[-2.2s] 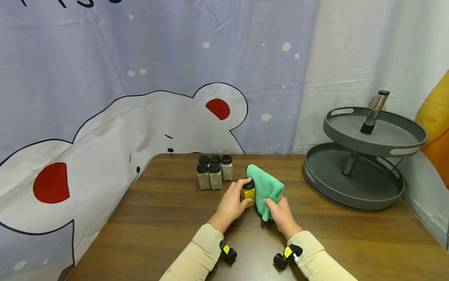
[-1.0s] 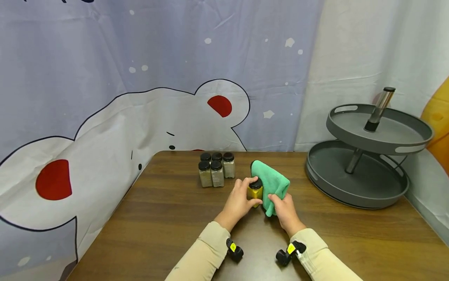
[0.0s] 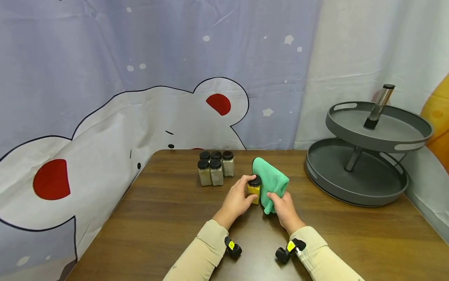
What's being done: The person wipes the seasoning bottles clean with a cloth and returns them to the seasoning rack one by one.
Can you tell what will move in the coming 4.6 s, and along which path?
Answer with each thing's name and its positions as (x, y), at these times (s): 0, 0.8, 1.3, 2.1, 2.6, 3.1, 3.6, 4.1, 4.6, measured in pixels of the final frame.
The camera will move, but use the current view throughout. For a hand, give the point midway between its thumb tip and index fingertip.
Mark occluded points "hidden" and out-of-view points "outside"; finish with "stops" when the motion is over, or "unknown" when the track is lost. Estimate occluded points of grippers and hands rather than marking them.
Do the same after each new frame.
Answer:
yellow seasoning bottle with black cap: (254, 190) (250, 188) (252, 195) (253, 189) (253, 189) (255, 188) (255, 187) (254, 188) (261, 178)
green cleaning cloth: (271, 183) (269, 187) (268, 186) (271, 185) (271, 183) (272, 183) (275, 189) (296, 179) (278, 189)
left hand: (255, 185) (252, 183) (252, 189) (255, 186) (254, 185) (257, 184) (257, 183) (255, 184) (261, 173)
right hand: (266, 190) (266, 194) (264, 194) (268, 193) (267, 192) (267, 192) (278, 194) (298, 182) (280, 182)

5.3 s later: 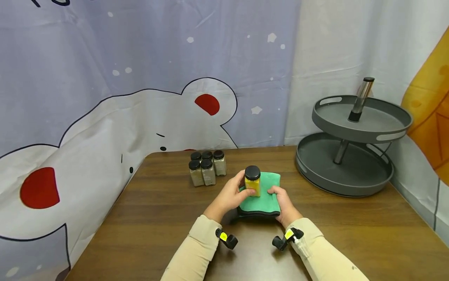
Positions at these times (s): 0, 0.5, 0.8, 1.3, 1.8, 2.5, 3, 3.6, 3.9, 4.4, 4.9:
yellow seasoning bottle with black cap: (253, 182) (251, 174) (248, 175) (242, 174) (257, 181) (247, 187) (248, 190) (255, 188) (249, 175) (235, 170) (240, 172)
green cleaning cloth: (263, 196) (260, 194) (262, 191) (260, 186) (260, 199) (258, 173) (256, 174) (254, 178) (282, 180) (329, 211) (372, 241)
left hand: (254, 180) (253, 175) (250, 177) (246, 174) (257, 183) (248, 184) (249, 183) (252, 189) (248, 178) (235, 169) (240, 170)
right hand: (264, 189) (264, 187) (263, 185) (262, 185) (265, 188) (266, 176) (261, 178) (260, 180) (293, 174) unknown

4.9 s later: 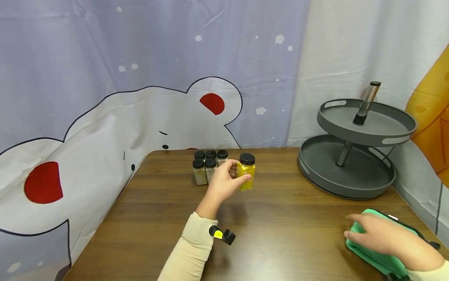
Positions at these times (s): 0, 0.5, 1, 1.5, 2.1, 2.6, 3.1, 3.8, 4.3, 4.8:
yellow seasoning bottle with black cap: (246, 172) (257, 179) (261, 183) (322, 168) (379, 164) (375, 159) (374, 158) stops
left hand: (246, 170) (256, 176) (260, 181) (243, 181) (208, 188) (199, 192) (196, 195) (198, 195) (195, 170) (207, 162)
right hand: (340, 222) (268, 168) (266, 174) (326, 158) (388, 155) (385, 149) unknown

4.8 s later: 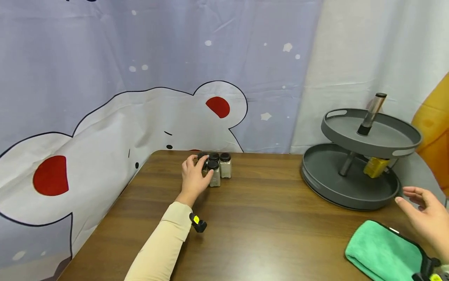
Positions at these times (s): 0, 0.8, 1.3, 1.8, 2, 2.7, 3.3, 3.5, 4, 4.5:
green cleaning cloth: (383, 253) (382, 245) (381, 241) (308, 200) (282, 185) (266, 187) (269, 184) (270, 183) (268, 190) (267, 185)
pale seasoning bottle with black cap: (214, 174) (231, 188) (257, 203) (258, 203) (258, 202) (257, 202) (257, 198) (258, 196) (249, 190) (255, 197)
left hand: (210, 164) (232, 180) (257, 196) (262, 197) (261, 196) (259, 197) (260, 192) (261, 191) (252, 186) (257, 193)

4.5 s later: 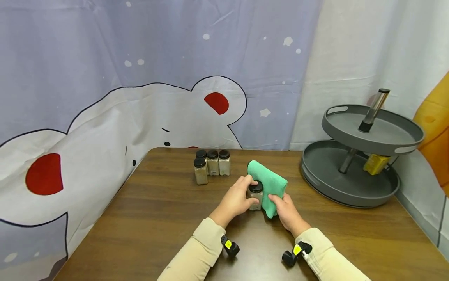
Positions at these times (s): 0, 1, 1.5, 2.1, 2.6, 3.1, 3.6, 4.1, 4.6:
pale seasoning bottle with black cap: (255, 196) (252, 190) (255, 193) (257, 191) (250, 187) (258, 195) (260, 193) (256, 192) (250, 187)
left hand: (257, 191) (253, 185) (255, 187) (257, 187) (251, 184) (257, 192) (260, 191) (258, 188) (253, 184)

